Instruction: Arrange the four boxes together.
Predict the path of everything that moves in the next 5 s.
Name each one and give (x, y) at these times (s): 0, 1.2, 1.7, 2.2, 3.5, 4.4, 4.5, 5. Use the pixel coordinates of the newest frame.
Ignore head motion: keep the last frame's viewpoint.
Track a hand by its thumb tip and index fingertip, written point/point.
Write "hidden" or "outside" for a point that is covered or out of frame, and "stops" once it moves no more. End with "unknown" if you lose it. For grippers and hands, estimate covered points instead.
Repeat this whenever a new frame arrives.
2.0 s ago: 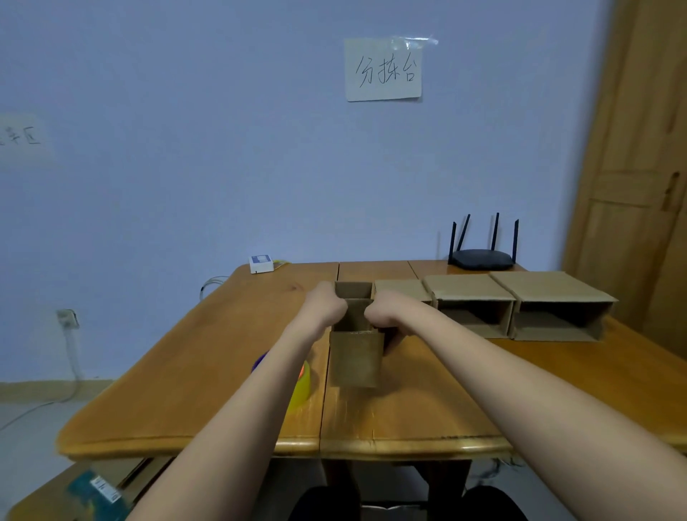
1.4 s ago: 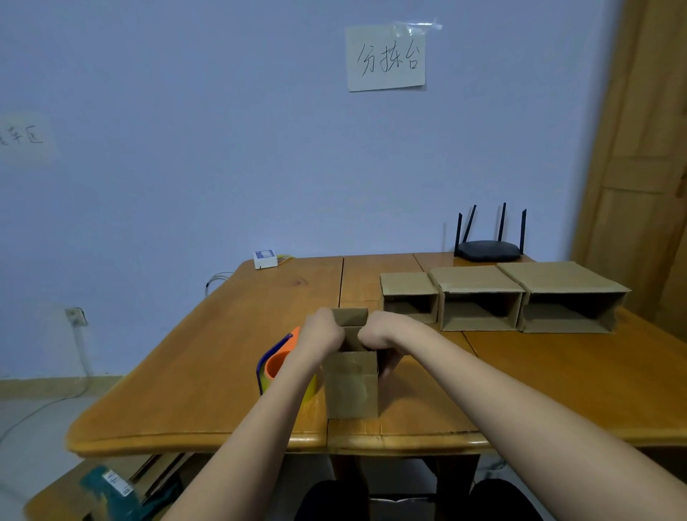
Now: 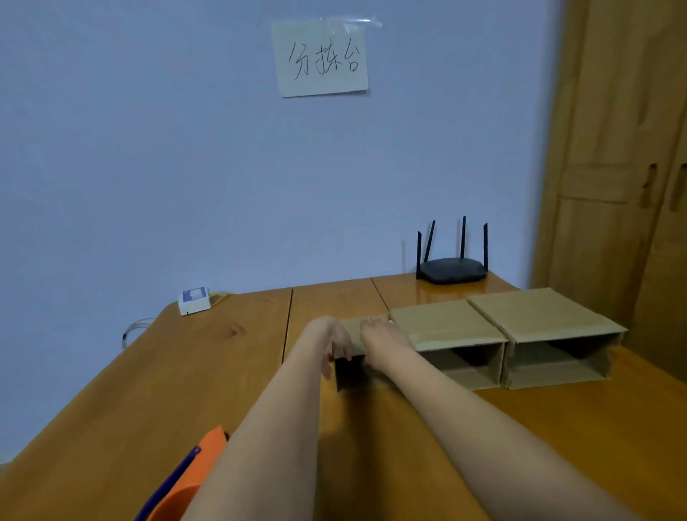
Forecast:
small open cardboard box: (360, 354) (390, 380) (376, 489) (366, 515) stops
medium cardboard box with tape patch: (451, 342) (451, 342) (451, 342) (451, 342) (449, 348) (470, 392) (466, 417) (451, 462)
left hand: (343, 360)/(331, 347) (325, 303)/(357, 289) (329, 378)/(352, 358) (323, 398)/(345, 381) (420, 361)/(409, 353) (386, 309)/(407, 299) (391, 329)/(402, 304) (387, 367)/(397, 336)
right hand: (368, 358)/(366, 328) (416, 326)/(409, 328) (406, 425)/(399, 409) (395, 457)/(392, 427) (470, 356)/(458, 319) (503, 331)/(504, 330) (497, 353)/(504, 351) (472, 400)/(477, 397)

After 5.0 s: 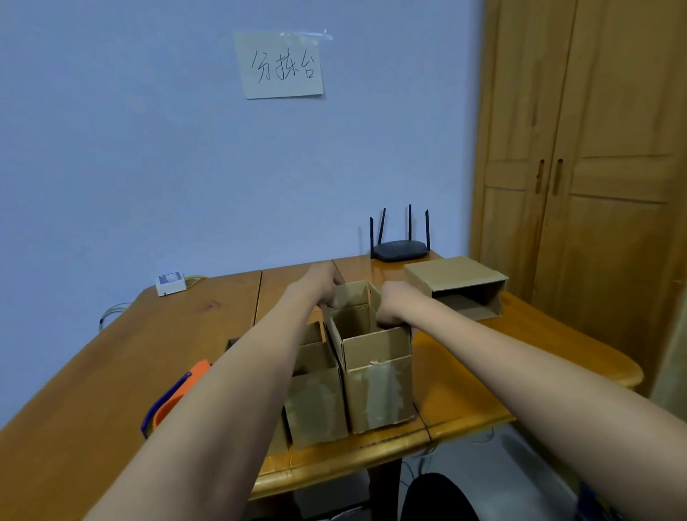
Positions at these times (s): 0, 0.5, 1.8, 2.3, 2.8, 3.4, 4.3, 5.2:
small narrow cardboard box: (278, 432) (278, 432) (278, 432) (278, 432) (278, 432) (278, 432) (278, 432) (252, 404)
large cardboard box with notched flap: (456, 288) (456, 288) (455, 284) (455, 285) (459, 273) (436, 287) (431, 348) (431, 347)
left hand: (331, 306)/(340, 286) (335, 309)/(339, 290) (441, 298)/(433, 295) unknown
right hand: (385, 317)/(387, 314) (379, 325)/(383, 324) (472, 298)/(461, 273) (468, 289)/(455, 275) (465, 258)/(457, 252) (442, 254)/(453, 241) (431, 307)/(435, 298) (486, 293)/(449, 308)

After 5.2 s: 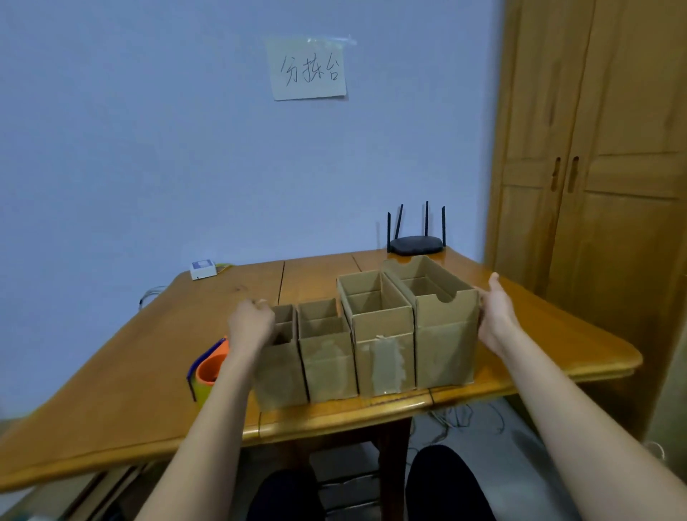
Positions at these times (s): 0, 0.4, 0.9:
left hand: (262, 299)/(259, 304) (255, 329)/(257, 330) (247, 314)/(253, 332)
right hand: (488, 275)/(454, 288) (468, 285)/(447, 294) (470, 292)/(449, 296)

